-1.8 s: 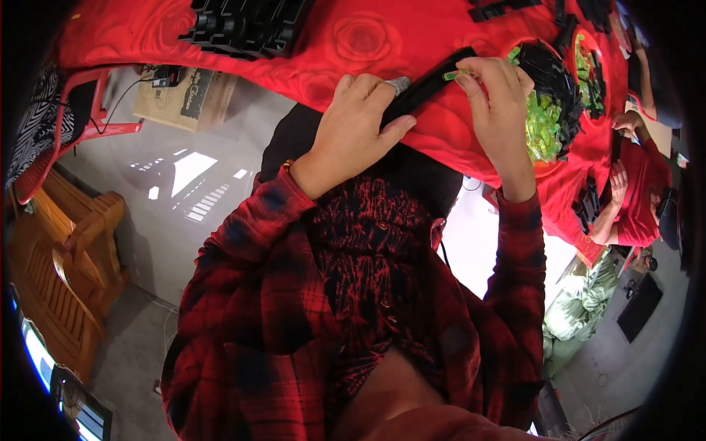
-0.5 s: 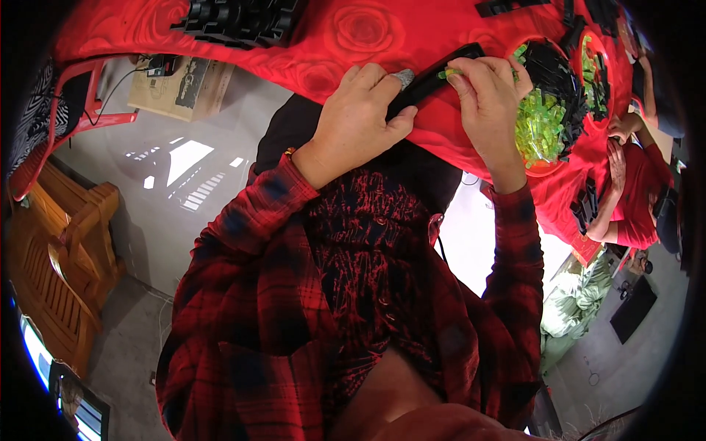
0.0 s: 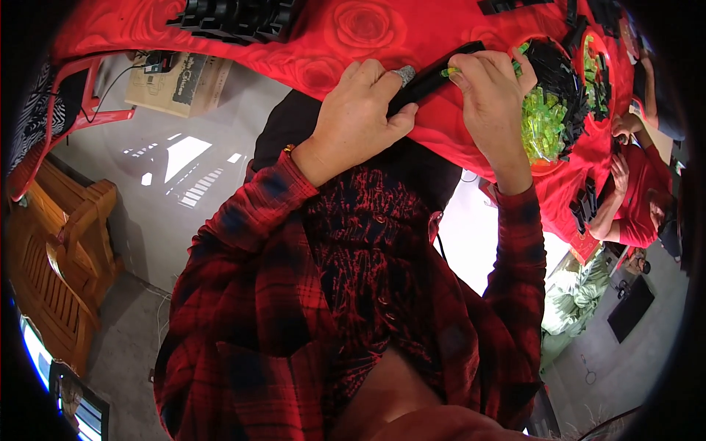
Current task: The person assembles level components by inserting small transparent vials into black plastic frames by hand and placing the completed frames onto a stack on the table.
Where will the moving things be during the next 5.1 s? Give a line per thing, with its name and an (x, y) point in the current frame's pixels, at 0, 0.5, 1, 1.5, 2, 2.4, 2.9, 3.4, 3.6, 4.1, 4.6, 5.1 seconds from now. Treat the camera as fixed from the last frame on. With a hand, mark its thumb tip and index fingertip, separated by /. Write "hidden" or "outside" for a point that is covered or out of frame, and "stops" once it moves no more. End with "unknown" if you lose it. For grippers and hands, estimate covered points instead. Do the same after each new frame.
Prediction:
black plastic level frame: (432, 78) (434, 78) (434, 77) (437, 79) (440, 72) (416, 82) (430, 75) (436, 71) (433, 72) (426, 76) stops
small yellow-green transparent vial: (450, 72) (451, 72) (450, 72) (489, 63) (484, 97) (458, 111) (485, 102) (448, 54) (454, 56) (445, 61) (444, 64) (442, 66)
left hand: (409, 108)/(400, 82) (410, 108)/(399, 83) (410, 108)/(404, 80) (395, 108)/(405, 74) (410, 31)/outside (405, 87)/(384, 53) (434, 119)/(403, 58) (420, 117)/(408, 77) (412, 112)/(404, 77) (402, 111)/(403, 74) stops
right hand: (459, 73)/(455, 63) (459, 74)/(453, 64) (456, 73)/(453, 62) (496, 68)/(500, 61) (498, 102)/(493, 93) (478, 116)/(471, 106) (496, 109)/(500, 99) (459, 54)/(455, 44) (462, 54)/(460, 44) (447, 61)/(452, 55) (447, 65)/(453, 57) (445, 67)/(450, 59)

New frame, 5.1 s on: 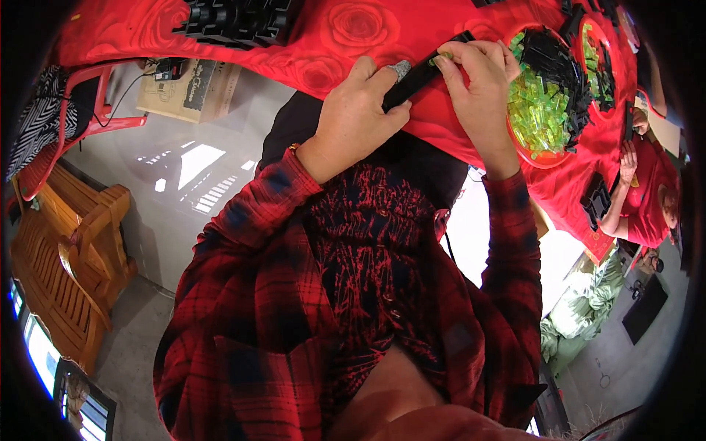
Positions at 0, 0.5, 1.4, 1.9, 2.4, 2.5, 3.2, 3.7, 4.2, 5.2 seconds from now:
black plastic level frame: (422, 73) (422, 71) (423, 72) (451, 83) (462, 107) (470, 114) (454, 137) (446, 117) (442, 120) (446, 134)
left hand: (405, 104)/(400, 75) (404, 105)/(398, 77) (404, 105)/(398, 79) (421, 124)/(422, 81) (430, 152)/(429, 86) (429, 158)/(431, 93) (420, 125)/(452, 148) (418, 124)/(433, 136) (410, 120)/(428, 129) (420, 128)/(444, 144)
right hand: (439, 60)/(444, 53) (436, 56)/(441, 51) (438, 57)/(442, 50) (553, 103)/(554, 95) (550, 118)/(554, 95) (541, 120)/(541, 89) (508, 116)/(527, 90) (435, 142)/(466, 102) (431, 143)/(458, 112) (437, 142)/(467, 115)

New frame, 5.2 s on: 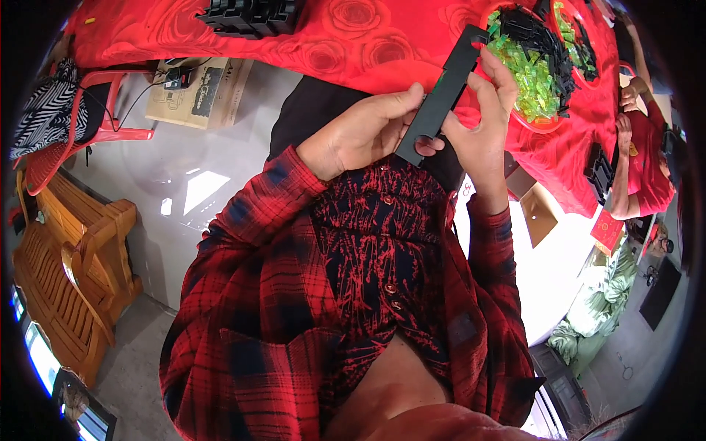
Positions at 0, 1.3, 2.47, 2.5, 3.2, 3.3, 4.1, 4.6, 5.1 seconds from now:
black plastic level frame: (443, 95) (433, 76) (429, 69) (429, 69) (428, 69) (423, 71) (382, 14) (384, 31) (372, 40)
left hand: (418, 89)/(443, 107) (407, 86)/(423, 99) (420, 98)/(416, 81) (420, 97)/(414, 77) (413, 92)/(403, 63) (409, 91)/(401, 64) (338, 39)/(383, 39) (378, 62)/(385, 55) (351, 72)/(359, 71)
right hand: (437, 105)/(459, 76) (480, 95)/(484, 65) (418, 90)/(451, 58) (418, 89)/(451, 58) (419, 86)/(446, 59) (419, 85)/(442, 59) (434, 21)/(427, 2) (386, 53)/(398, 20) (358, 69)/(381, 41)

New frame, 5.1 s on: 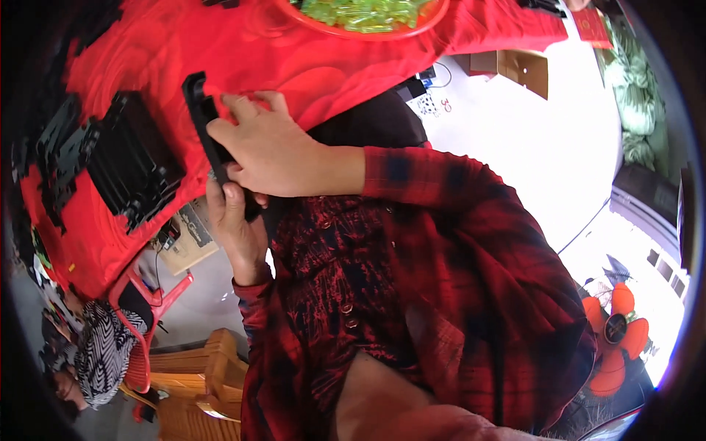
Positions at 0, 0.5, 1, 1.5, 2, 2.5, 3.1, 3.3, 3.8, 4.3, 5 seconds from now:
black plastic level frame: (214, 141) (229, 129) (195, 117) (198, 114) (202, 114) (206, 106) (210, 112) (254, 95) (191, 101) (196, 110) (242, 120)
left hand: (225, 185)/(234, 166) (224, 173)/(238, 164) (197, 141)/(209, 140) (201, 138)/(208, 142) (204, 131)/(212, 137) (209, 127)/(217, 132) (215, 139)/(221, 139) (238, 148)/(239, 131) (227, 177)/(211, 158) (218, 177)/(219, 152) (225, 159)/(253, 140)
right hand: (232, 166)/(219, 132) (262, 164)/(255, 126) (402, 105)/(403, 110) (378, 91)/(378, 99) (389, 99)/(394, 114) (391, 100)/(391, 111) (391, 124)/(380, 120) (307, 136)/(300, 109) (219, 170)/(220, 130) (219, 154)/(216, 108) (264, 124)/(238, 100)

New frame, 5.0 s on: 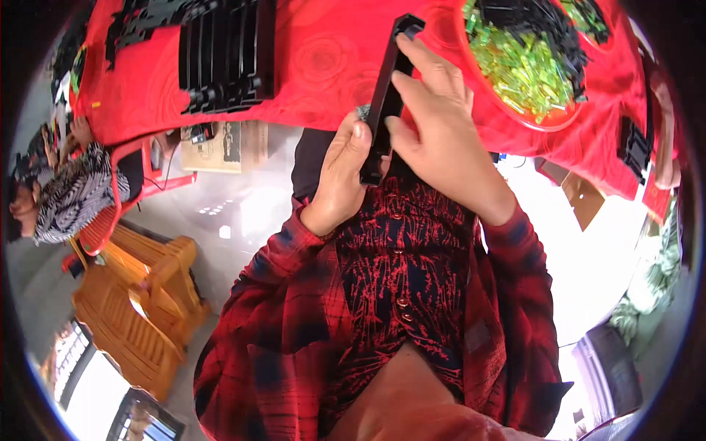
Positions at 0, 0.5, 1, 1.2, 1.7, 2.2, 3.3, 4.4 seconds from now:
black plastic level frame: (387, 97) (376, 92) (369, 86) (369, 93) (351, 87) (300, 37) (294, 39) (309, 48)
left hand: (347, 117)/(377, 117) (336, 113)/(391, 116) (338, 118)/(371, 116) (334, 116)/(361, 115) (321, 117)/(346, 110) (295, 145)/(295, 134) (297, 116)/(290, 123) (311, 105)/(328, 91)
right hand: (405, 117)/(400, 81) (432, 89)/(417, 68) (374, 115)/(378, 74) (374, 113)/(380, 83) (353, 104)/(355, 70) (305, 43)/(306, 22) (299, 32)/(295, 13) (331, 33)/(310, 14)

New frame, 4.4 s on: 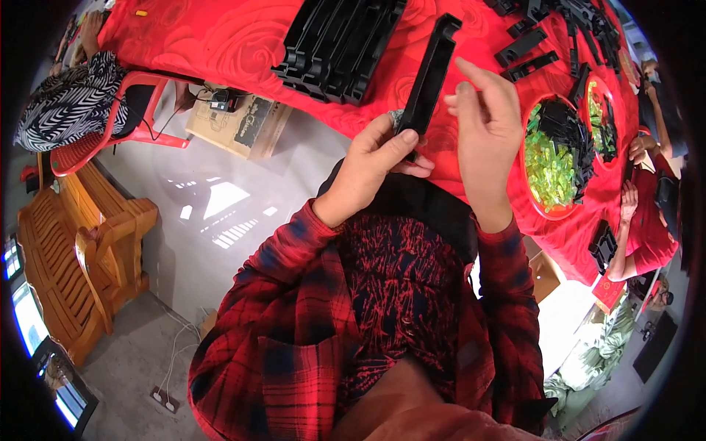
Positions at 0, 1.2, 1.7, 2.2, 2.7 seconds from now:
black plastic level frame: (428, 84) (427, 93) (425, 93) (414, 99) (398, 62)
left hand: (409, 132)/(419, 126) (401, 136)/(415, 132) (404, 144)/(411, 137) (396, 150)/(401, 132) (358, 155)/(352, 122)
right hand: (466, 89)/(461, 65) (440, 97)/(456, 75) (422, 114)/(435, 93) (414, 115)/(425, 93) (397, 72)/(407, 49)

